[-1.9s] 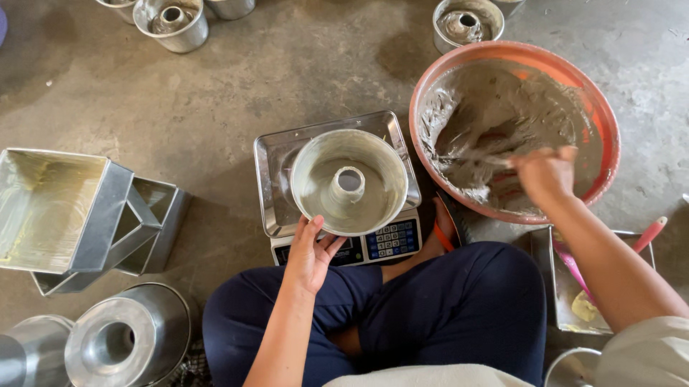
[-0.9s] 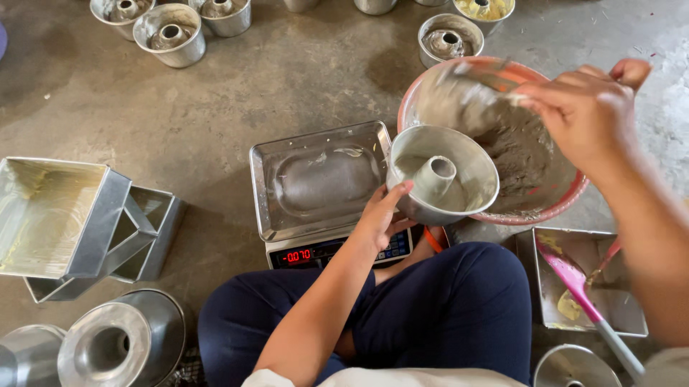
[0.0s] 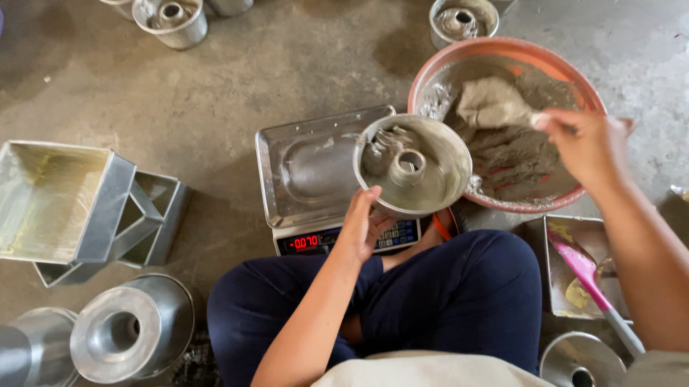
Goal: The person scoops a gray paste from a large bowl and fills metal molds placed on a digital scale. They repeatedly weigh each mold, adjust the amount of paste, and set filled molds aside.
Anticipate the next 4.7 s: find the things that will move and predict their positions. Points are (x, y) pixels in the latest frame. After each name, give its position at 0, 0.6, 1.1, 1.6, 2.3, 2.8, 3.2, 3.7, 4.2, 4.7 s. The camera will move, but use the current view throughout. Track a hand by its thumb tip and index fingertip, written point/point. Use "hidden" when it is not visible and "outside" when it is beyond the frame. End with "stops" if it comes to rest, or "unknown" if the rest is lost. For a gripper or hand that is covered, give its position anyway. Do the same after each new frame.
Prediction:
round metal tube mold: (412, 166) (360, 167) (400, 164) (418, 170) (377, 170) (362, 168) (374, 168) (403, 159) (352, 165) (337, 167)
paste-covered white spoon: (504, 108) (463, 167) (454, 93) (435, 135) (543, 150) (482, 180) (458, 116) (442, 123) (382, 125) (501, 172)
left hand: (374, 188)/(375, 185) (335, 206)/(329, 194) (374, 195)/(368, 191) (388, 204)/(378, 194) (352, 210)/(347, 195) (333, 206)/(337, 200) (349, 208)/(346, 201) (389, 196)/(366, 186) (335, 198)/(333, 194) (304, 225)/(303, 217)
right hand: (542, 125)/(540, 121) (479, 177)/(478, 176) (502, 117)/(502, 109) (478, 132)/(463, 124) (555, 169)/(552, 171) (503, 182)/(500, 180) (474, 146)/(472, 142) (494, 117)/(497, 125) (418, 136)/(417, 131) (521, 155)/(522, 146)

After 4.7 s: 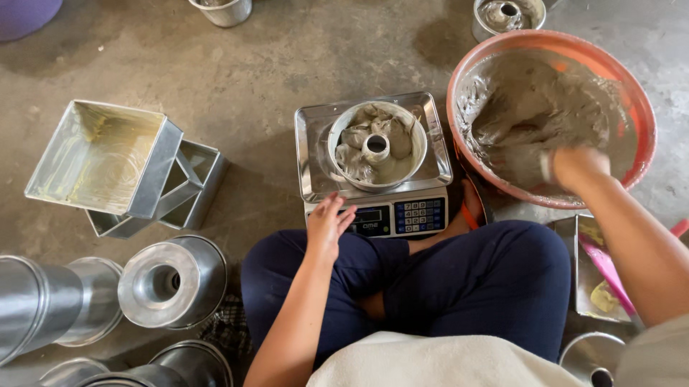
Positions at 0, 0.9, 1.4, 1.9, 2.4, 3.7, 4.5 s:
round metal tube mold: (376, 146) (376, 146) (376, 146) (381, 146) (387, 154) (364, 141) (363, 145)
paste-covered white spoon: (538, 166) (525, 180) (459, 122) (358, 142) (349, 146) (379, 108) (389, 141)
left hand: (339, 200)/(337, 194) (310, 189)/(310, 181) (331, 171)/(329, 164) (352, 172)/(342, 158) (345, 157)/(343, 149) (336, 172)/(331, 173) (390, 173)/(393, 175)
right hand: (562, 149)/(563, 140) (547, 182)/(560, 179) (509, 118)/(499, 125) (366, 133)/(367, 130) (349, 135)/(351, 120) (400, 101)/(404, 101) (420, 154)/(417, 149)

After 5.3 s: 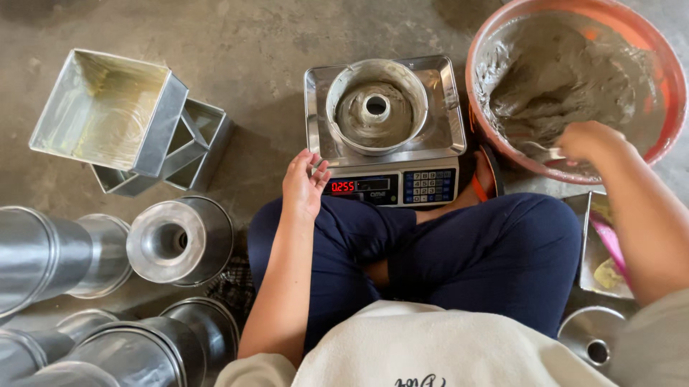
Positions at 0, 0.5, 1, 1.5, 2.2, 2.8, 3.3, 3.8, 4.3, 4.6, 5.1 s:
round metal tube mold: (376, 108) (376, 108) (376, 108) (376, 108) (376, 108) (288, 55) (367, 14) outside stops
paste-covered white spoon: (540, 152) (541, 137) (499, 99) (470, 63) (486, 36) (549, 57) (501, 47) (497, 56) (369, 96) (306, 136) (406, 115)
round metal tube mold: (179, 242) (179, 242) (179, 242) (179, 242) (179, 242) (179, 242) (179, 242) (179, 242) (179, 242) (181, 232) (202, 190)
left hand: (306, 156)/(308, 151) (338, 146)/(326, 141) (329, 150)/(319, 145) (328, 150)/(324, 147) (338, 148)/(327, 145) (279, 105)/(269, 102) (347, 48)/(328, 35) (428, 83)/(420, 48) (233, 235)/(184, 213) (212, 245)/(179, 215) (194, 207)/(149, 189)
right hand: (568, 146)/(579, 143) (564, 155)/(556, 149) (533, 109)/(516, 108) (491, 118)/(485, 104) (512, 91)/(501, 80) (555, 91)/(553, 85) (515, 81)/(518, 75) (510, 90)/(515, 81) (394, 141)/(388, 142) (343, 178)/(333, 179) (425, 162)/(415, 166)

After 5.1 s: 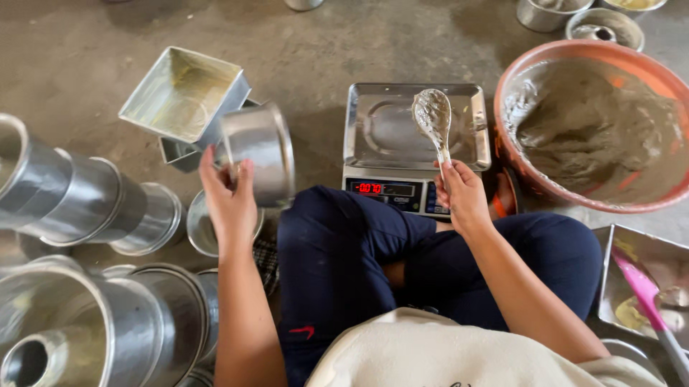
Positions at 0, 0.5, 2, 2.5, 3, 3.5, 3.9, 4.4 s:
paste-covered white spoon: (434, 120) (537, 111) (553, 151) (572, 166) (549, 111) (527, 165) (550, 82) (520, 77)
round metal tube mold: (255, 156) (458, 167) (411, 142) (426, 142) (425, 141) (421, 142) (455, 140) (498, 135)
left hand: (249, 164)/(214, 148) (396, 164)/(416, 161) (371, 140)/(386, 145) (388, 147)/(394, 152) (388, 146)/(393, 150) (388, 150)/(389, 151) (419, 143)/(415, 146) (455, 132)/(450, 138)
right hand: (447, 163)/(437, 167) (520, 153)/(504, 143) (583, 148)/(581, 152) (593, 173)/(587, 174) (566, 149)/(565, 139) (549, 177)/(550, 174) (556, 118)/(554, 111) (588, 78)/(575, 75)

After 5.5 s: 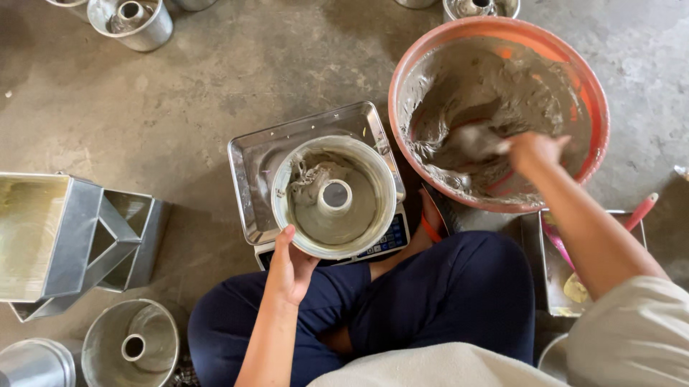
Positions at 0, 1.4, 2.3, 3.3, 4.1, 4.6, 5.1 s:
paste-covered white spoon: (481, 143) (450, 161) (406, 128) (512, 152) (431, 73) (361, 149) (482, 38)
round metal tube mold: (334, 197) (340, 198) (396, 177) (356, 192) (370, 174) (347, 179) (329, 169)
left hand: (288, 228)/(303, 216) (303, 234)/(309, 227) (378, 220)/(362, 200) (329, 236)/(330, 223) (358, 220)/(358, 211) (342, 227)/(342, 217) (322, 219)/(315, 212)
right hand: (516, 152)/(508, 152) (477, 171)/(478, 167) (466, 127)/(460, 122) (536, 155)/(535, 154) (476, 116)/(475, 102) (413, 154)/(400, 142) (493, 101)/(491, 93)

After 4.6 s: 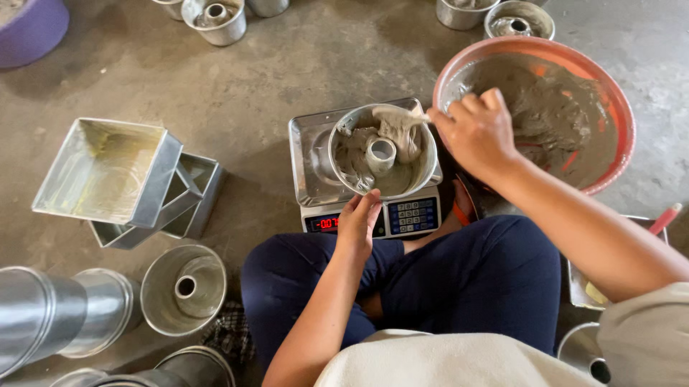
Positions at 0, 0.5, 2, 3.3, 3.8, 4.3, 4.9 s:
paste-covered white spoon: (403, 118) (509, 41) (495, 134) (357, 112) (342, 118) (338, 124) (344, 126)
round metal tube mold: (382, 153) (364, 147) (364, 147) (353, 156) (346, 154) (340, 156) (336, 154)
left hand: (373, 195)/(372, 189) (352, 194)/(344, 190) (281, 204)/(279, 194) (345, 195)/(336, 190) (325, 186)/(318, 180) (308, 179)/(301, 174) (313, 189)/(310, 188)
right hand: (446, 125)/(436, 114) (514, 94)/(513, 88) (526, 130)/(525, 138) (364, 94)/(374, 79) (348, 103)/(355, 98) (350, 111)/(354, 111) (365, 115)/(366, 116)

